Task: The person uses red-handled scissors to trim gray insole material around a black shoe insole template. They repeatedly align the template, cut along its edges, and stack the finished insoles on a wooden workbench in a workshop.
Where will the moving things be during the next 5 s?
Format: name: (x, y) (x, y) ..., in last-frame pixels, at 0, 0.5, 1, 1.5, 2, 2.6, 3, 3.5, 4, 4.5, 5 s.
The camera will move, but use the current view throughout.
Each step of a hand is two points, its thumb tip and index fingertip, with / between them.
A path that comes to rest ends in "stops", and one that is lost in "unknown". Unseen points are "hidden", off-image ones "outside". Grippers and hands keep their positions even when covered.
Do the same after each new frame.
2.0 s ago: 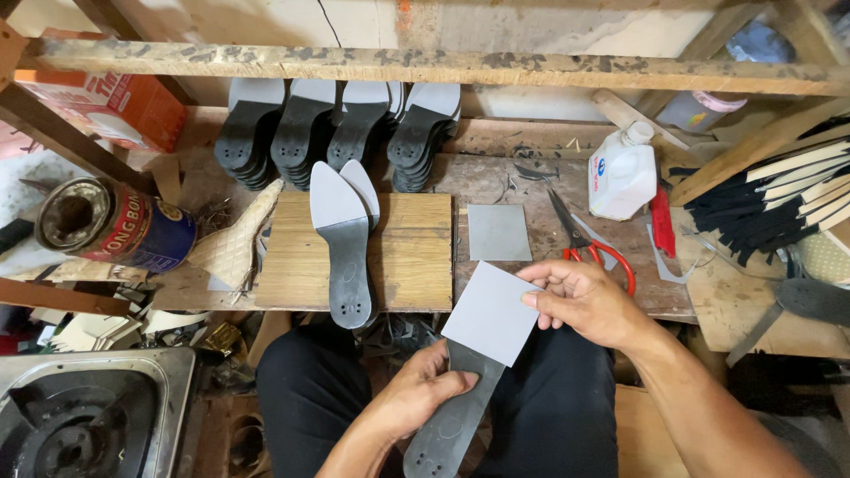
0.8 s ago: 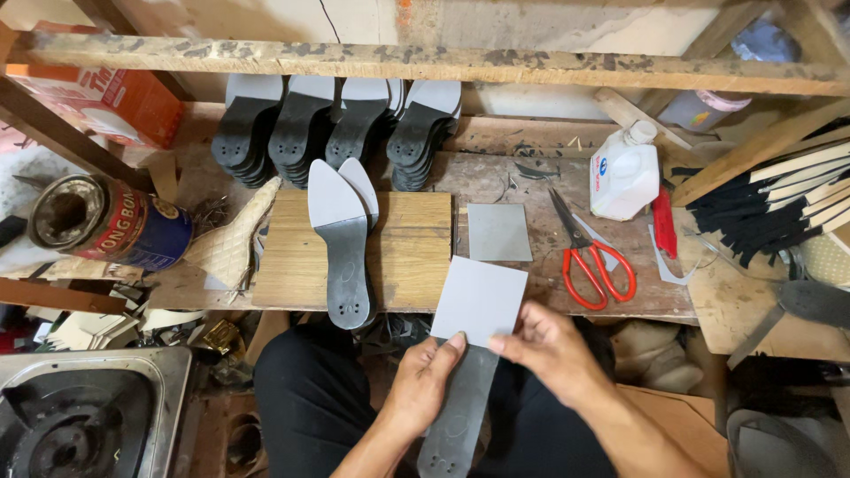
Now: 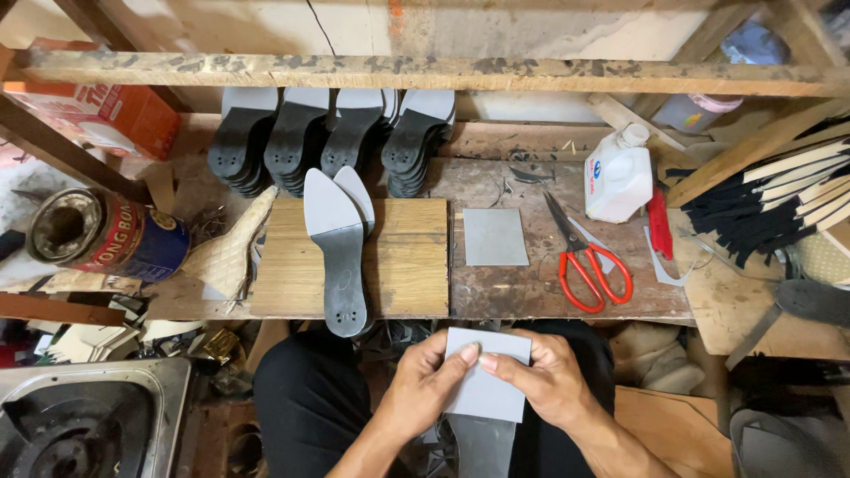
black insole with gray sheet attached: (483, 405) (478, 414) (473, 418) (475, 408) (461, 359) (438, 330) (428, 320) (444, 338) (443, 351) (436, 351) (451, 369)
red-handled scissors: (579, 248) (579, 248) (579, 248) (579, 248) (579, 248) (576, 248) (517, 378) (497, 396) (502, 404) (499, 404) (497, 389)
left hand: (471, 352)/(484, 351) (461, 360)/(474, 363) (447, 409)/(455, 424) (425, 390)/(466, 393) (454, 383)/(461, 359) (431, 331)/(432, 307) (417, 319)/(415, 295) (437, 335)/(436, 314) (434, 341)/(433, 317) (428, 341)/(424, 313) (445, 360)/(446, 328)
right hand: (490, 360)/(482, 350) (491, 360)/(478, 358) (489, 424)/(480, 405) (497, 387)/(481, 379) (560, 290)/(578, 267) (589, 280)/(601, 252) (511, 410)/(503, 409) (491, 423)/(484, 411) (498, 438)/(493, 430) (502, 443)/(497, 434) (497, 419)/(487, 413)

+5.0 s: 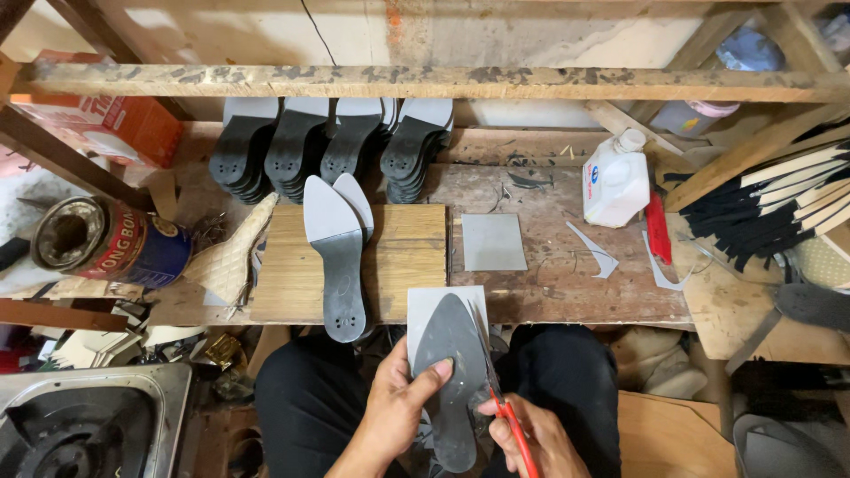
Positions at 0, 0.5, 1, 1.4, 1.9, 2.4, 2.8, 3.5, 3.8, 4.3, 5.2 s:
black insole with gray sheet attached: (450, 374) (443, 377) (432, 366) (445, 376) (443, 378) (437, 375) (452, 394) (447, 393) (437, 392) (417, 394) (365, 403)
red-handled scissors: (497, 394) (502, 400) (500, 408) (496, 402) (499, 410) (501, 410) (502, 397) (501, 392) (507, 395) (519, 413) (482, 431)
left hand: (445, 365)/(445, 333) (436, 359)/(443, 336) (424, 348)/(427, 327) (437, 358)/(438, 339) (434, 359)/(436, 339) (433, 360)/(435, 338) (450, 383)/(457, 358) (446, 382)/(455, 358) (440, 384)/(450, 359) (426, 391)/(435, 370) (412, 471)/(422, 445)
right hand: (497, 424)/(487, 418) (498, 433)/(496, 430) (512, 433)/(496, 432) (498, 441)/(489, 432) (499, 445)/(495, 444) (509, 445)/(495, 440) (505, 416)/(496, 432) (507, 418)/(490, 421) (512, 424)/(501, 424) (523, 447)/(525, 450) (482, 457)/(517, 469)

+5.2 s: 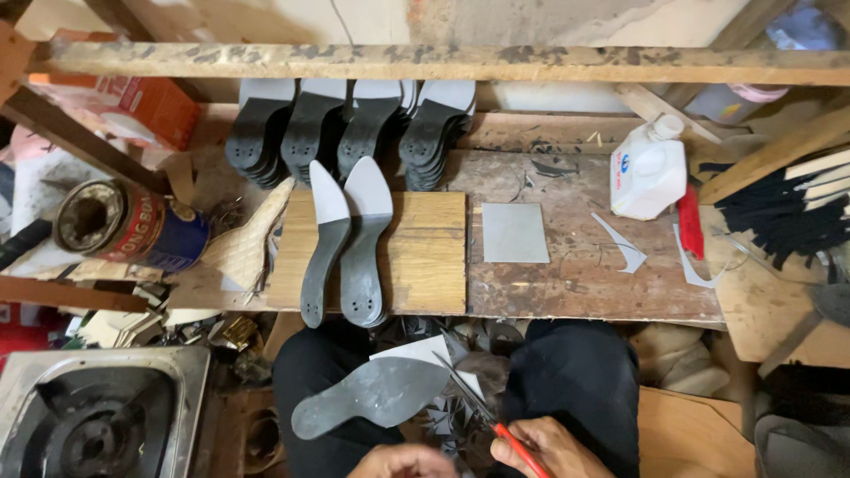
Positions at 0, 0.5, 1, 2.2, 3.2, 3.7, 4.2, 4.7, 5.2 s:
black insole with gray sheet attached: (379, 390) (363, 348) (350, 331) (398, 318) (412, 316) (423, 329) (419, 333) (380, 374) (491, 409)
red-handled scissors: (495, 422) (486, 407) (478, 402) (510, 414) (506, 409) (510, 406) (522, 416) (526, 396) (563, 356)
left hand: (425, 458)/(435, 434) (384, 372)/(383, 350) (381, 354)/(377, 335) (404, 347)/(412, 325) (419, 350)/(430, 322) (428, 366)/(441, 337) (423, 373)/(436, 351) (418, 369)/(439, 349) (448, 394)/(450, 344)
right hand: (495, 448)/(530, 461) (492, 432)/(482, 430) (491, 425)/(469, 428) (507, 447)/(506, 439) (520, 437)/(503, 436) (506, 438)/(503, 436) (524, 453)/(523, 444) (543, 425)/(515, 436) (524, 384)/(530, 378)

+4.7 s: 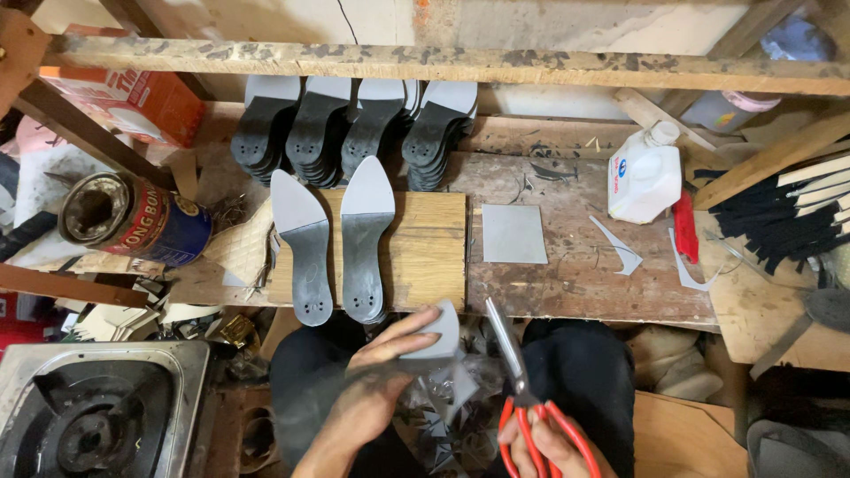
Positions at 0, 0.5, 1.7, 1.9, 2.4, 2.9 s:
black insole with gray sheet attached: (379, 372) (488, 408) (369, 237) (369, 237) hidden hidden
red-handled scissors: (523, 397) (560, 357) (534, 379) (524, 383) (572, 273) (585, 241)
black insole with pointed gray toe: (305, 246) (305, 246) (301, 229) (320, 212) (367, 220) (363, 234)
left hand: (417, 367)/(438, 347) (446, 393)/(449, 344) (323, 268)/(305, 242) (345, 259)/(331, 233) (389, 234)/(370, 203) outside
right hand: (540, 425)/(511, 436) (521, 384)/(528, 378) (511, 406)/(524, 399) (504, 409)/(521, 398) (565, 303)/(589, 290) (575, 263)/(592, 246)

